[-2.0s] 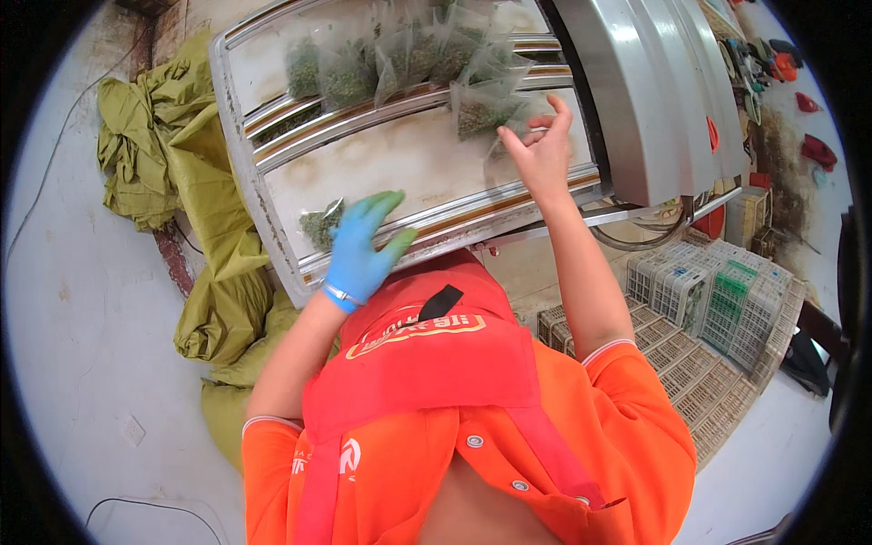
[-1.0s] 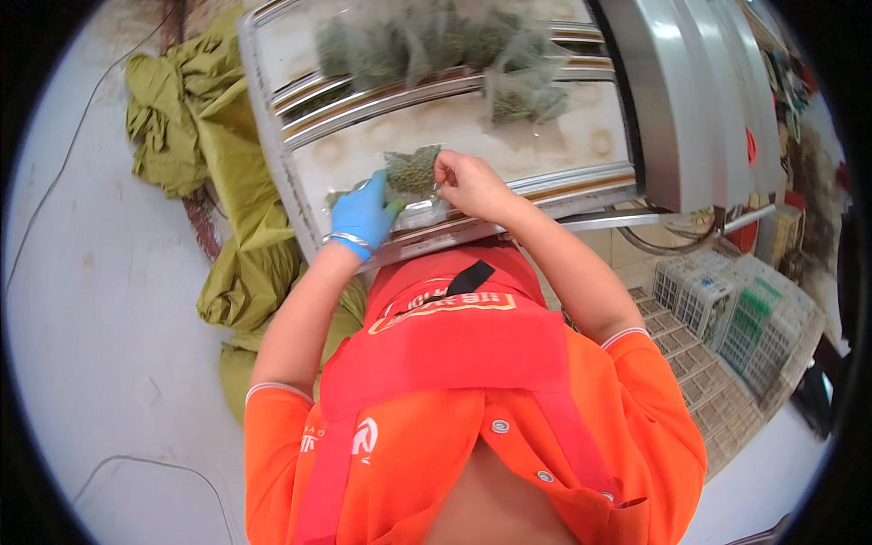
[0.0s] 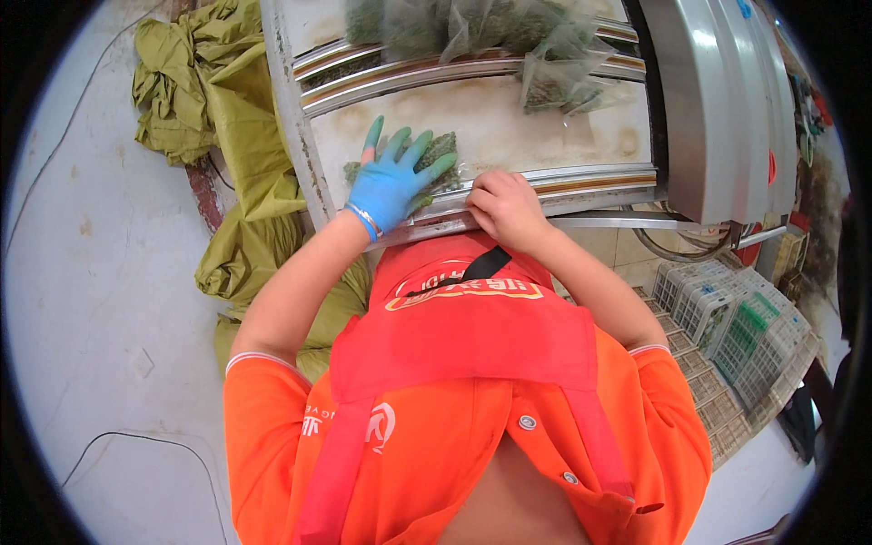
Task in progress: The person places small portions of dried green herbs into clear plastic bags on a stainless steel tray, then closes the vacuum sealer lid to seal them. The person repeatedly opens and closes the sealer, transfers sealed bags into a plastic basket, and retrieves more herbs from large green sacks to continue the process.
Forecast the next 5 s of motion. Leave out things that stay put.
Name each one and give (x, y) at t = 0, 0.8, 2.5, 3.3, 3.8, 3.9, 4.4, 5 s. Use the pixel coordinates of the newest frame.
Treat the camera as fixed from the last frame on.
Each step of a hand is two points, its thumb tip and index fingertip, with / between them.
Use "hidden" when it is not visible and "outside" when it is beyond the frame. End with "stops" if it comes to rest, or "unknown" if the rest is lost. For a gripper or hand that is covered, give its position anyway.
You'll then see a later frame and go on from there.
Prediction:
clear bag of green herbs: (550, 87) (537, 95) (509, 151) (491, 149) stops
clear bag of green herbs: (583, 95) (583, 95) (594, 119) (568, 156) (557, 144) (561, 142) (565, 144) (596, 139)
clear bag of green herbs: hidden hidden (552, 80) (552, 80) (552, 80) (552, 80) (552, 80) (564, 100)
left hand: (421, 189)/(450, 160) (489, 133)/(499, 144) (521, 198)/(531, 140) (552, 165)/(544, 161) (533, 171)/(525, 129) (535, 166)/(550, 135) (524, 180)/(559, 151) (508, 96)/(511, 117)
right hand: (475, 211)/(476, 202) (545, 119)/(555, 116) (624, 134)/(626, 138) (584, 175)/(588, 171) (570, 157)/(571, 145) (565, 177)/(566, 157) (563, 194)/(571, 184) (562, 129)/(556, 119)

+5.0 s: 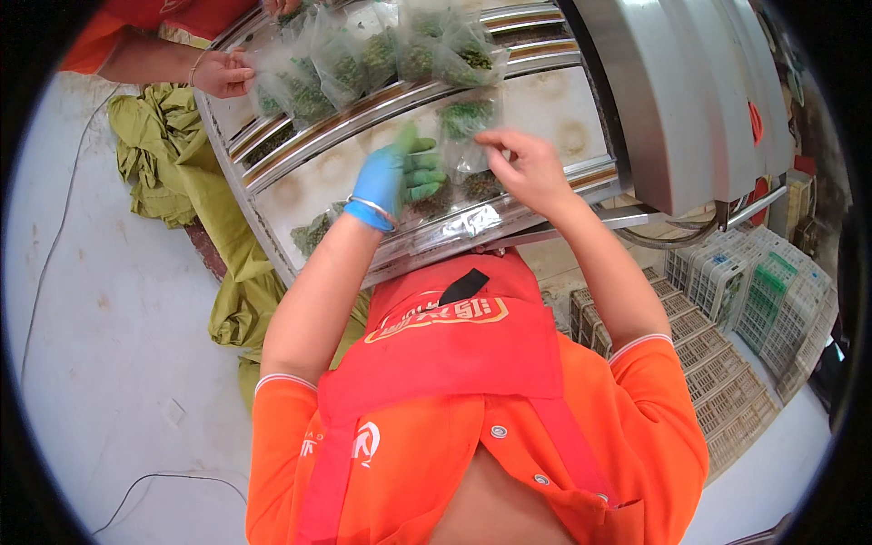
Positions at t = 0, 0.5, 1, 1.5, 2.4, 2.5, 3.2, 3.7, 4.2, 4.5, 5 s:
clear bag of green herbs: (467, 125) (524, 143) (534, 141) (542, 151) (553, 150) stops
clear bag of green herbs: (470, 60) (470, 60) (470, 60) (470, 60) (521, 119) (546, 124) (582, 128) (583, 141) hidden hidden hidden
empty beige plastic basket: hidden hidden hidden hidden hidden hidden hidden hidden (530, 415) (518, 402) (523, 419)
left hand: (422, 130)/(437, 147) (503, 178)/(491, 145) (515, 173)/(541, 148) (532, 202)/(537, 147) (509, 131)/(501, 128) (529, 152)/(518, 134) (560, 163)/(587, 137) (563, 165)/(586, 136) (571, 376)/(611, 364) (532, 387)/(544, 357) (531, 413)/(542, 401)
right hand: (487, 150)/(481, 139) (539, 162)/(543, 155) (551, 202)/(551, 182) (552, 170)/(553, 156) (551, 130)/(552, 124) (572, 145)/(575, 136) (590, 190)/(587, 166) (593, 203)/(599, 192) (510, 419)/(511, 421) (435, 421)/(420, 425) (432, 417)/(434, 414)

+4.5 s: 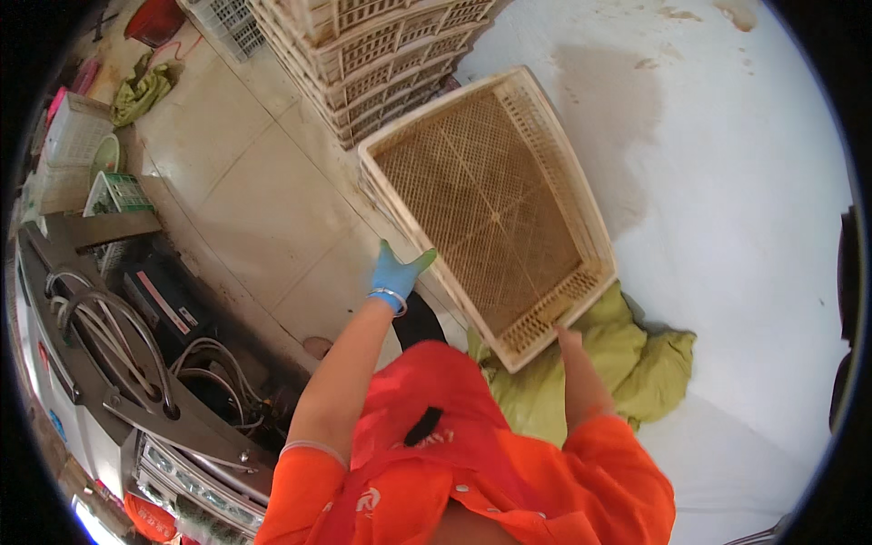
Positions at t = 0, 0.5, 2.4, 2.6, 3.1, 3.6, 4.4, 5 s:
empty beige plastic basket: (490, 218) (516, 207) hidden hidden hidden hidden hidden hidden
bunch of bagged green herbs: hidden hidden (489, 289) (483, 289) (506, 234) (253, 303) (208, 528) (180, 483)
left hand: (426, 253)/(380, 237) (455, 266)/(435, 240) (182, 45)/(169, 24) (329, 283)/(315, 236) (318, 387)/(293, 366) (250, 478)/(188, 470) (214, 544)/(209, 540) (255, 541)/(252, 535)
right hand: (553, 321)/(564, 332) (543, 332)/(544, 319) (492, 319)/(473, 289) (487, 311)/(478, 298) (507, 254)/(504, 250) (294, 325)/(277, 345) (212, 538)/(210, 543) (172, 492)/(172, 498)

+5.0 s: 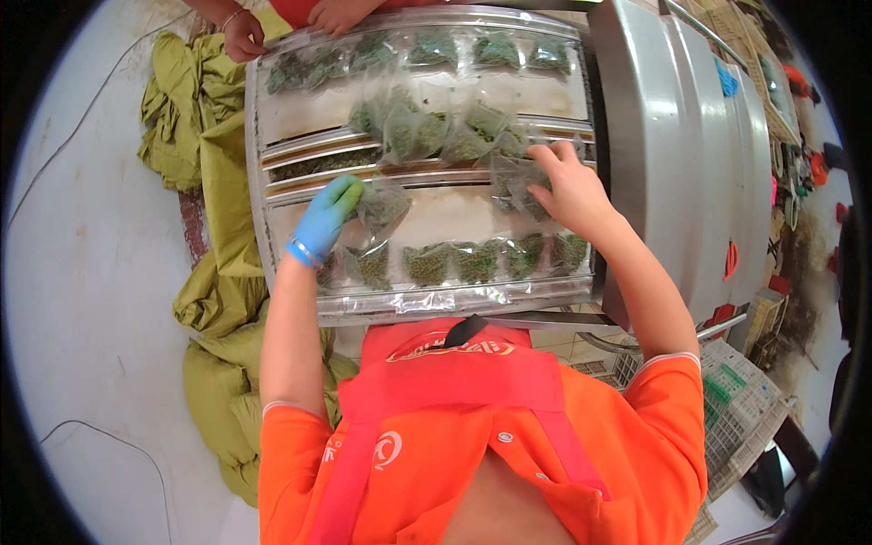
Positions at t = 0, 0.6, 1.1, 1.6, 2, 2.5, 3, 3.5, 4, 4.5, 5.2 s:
bunch of bagged green herbs: (525, 184) (555, 177) stops
clear bag of green herbs: (381, 207) (353, 208) (324, 221) (308, 212) (308, 212) (302, 220) stops
clear bag of green herbs: hidden hidden hidden hidden (503, 186) (438, 200) (383, 189) (364, 244) (365, 236) (358, 226) hidden
clear bag of green herbs: hidden hidden hidden hidden hidden hidden hidden hidden hidden (450, 202) (408, 225)
left hand: (356, 190)/(368, 189) (337, 199)/(340, 188) (343, 219)/(312, 199) (333, 217)/(312, 189) (338, 217)/(312, 184) (448, 219)/(430, 188) (370, 178)/(370, 174) (352, 211)/(347, 203) (378, 248)/(374, 203) (379, 226)/(373, 186) (399, 194)/(375, 167)
right hand: (541, 187)/(536, 153) (377, 200)/(382, 181) (348, 201)/(353, 191) (369, 185)/(368, 181) (513, 181)/(531, 161) (479, 211)/(483, 201) (470, 175)/(480, 175) (400, 208)/(410, 208) (413, 179)/(417, 169) (439, 149)/(443, 148) (442, 192)/(449, 173)

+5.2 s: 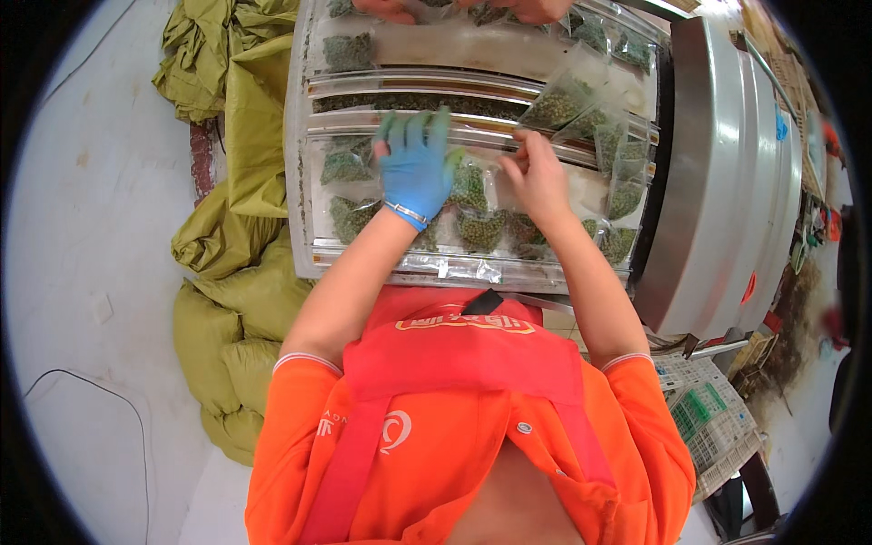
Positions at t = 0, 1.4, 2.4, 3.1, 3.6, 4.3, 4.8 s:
clear bag of green herbs: (467, 184) (469, 166) stops
clear bag of green herbs: (624, 196) (569, 181) (541, 182) (548, 179) (543, 177) (534, 173) (534, 173)
clear bag of green herbs: hidden (621, 147) (621, 147) (603, 135) (587, 165) (572, 197) (570, 186)
clear bag of green herbs: hidden hidden hidden hidden hidden (650, 224) (668, 216)
left hand: (462, 149)/(441, 115) (550, 157)/(552, 152) (525, 197)/(539, 169) (539, 203)/(543, 150) (587, 161)/(587, 152) (573, 203)/(583, 164) (571, 203)/(580, 163)
right hand: (504, 156)/(517, 138) (578, 177)/(585, 163) (574, 167)/(578, 160) (621, 135)/(631, 127) (605, 195)/(617, 175) (602, 173)/(611, 164) (623, 165)/(627, 158)

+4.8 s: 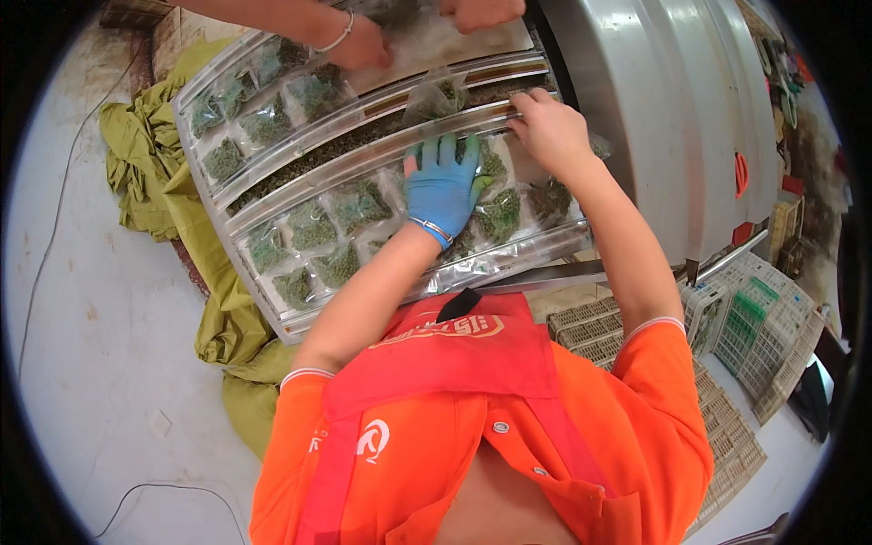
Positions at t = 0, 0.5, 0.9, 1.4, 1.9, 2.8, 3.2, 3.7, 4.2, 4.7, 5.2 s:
clear bag of green herbs: (482, 163) hidden hidden hidden hidden (502, 147) (502, 147) (502, 147) (502, 147) (502, 147) hidden
clear bag of green herbs: (594, 146) (504, 136) (530, 177) (525, 168) (526, 150) (528, 156) (528, 156) (528, 156) (528, 156) (528, 156) hidden
clear bag of green herbs: (437, 99) (437, 99) (437, 99) (437, 99) (437, 99) (594, 134) (699, 247) (778, 212) (785, 224) stops
stainless steel vacuum sealer lid: (677, 120) (677, 120) (677, 120) (677, 120) (677, 120) (677, 120) (677, 120) (677, 120) (726, 127) (751, 153) (517, 320)
left hand: (484, 183)/(472, 140) (496, 134)/(482, 119) (503, 135)/(502, 129) (534, 194)/(515, 151) (533, 174)/(516, 134) (330, 231)/(286, 202) (299, 248)/(272, 212) (347, 232)/(308, 195) (679, 275)/(696, 254) (700, 286)/(706, 276) (469, 406)/(448, 389)
right hand: (519, 116)/(521, 106) (532, 104)/(528, 103) (558, 134)/(554, 136) (545, 122)/(545, 104) (540, 104)/(540, 90) (659, 142)/(646, 137) (744, 270)/(733, 263) (776, 205)/(771, 200) (721, 235)/(720, 235) (743, 264)/(740, 260) (572, 397)/(605, 358)

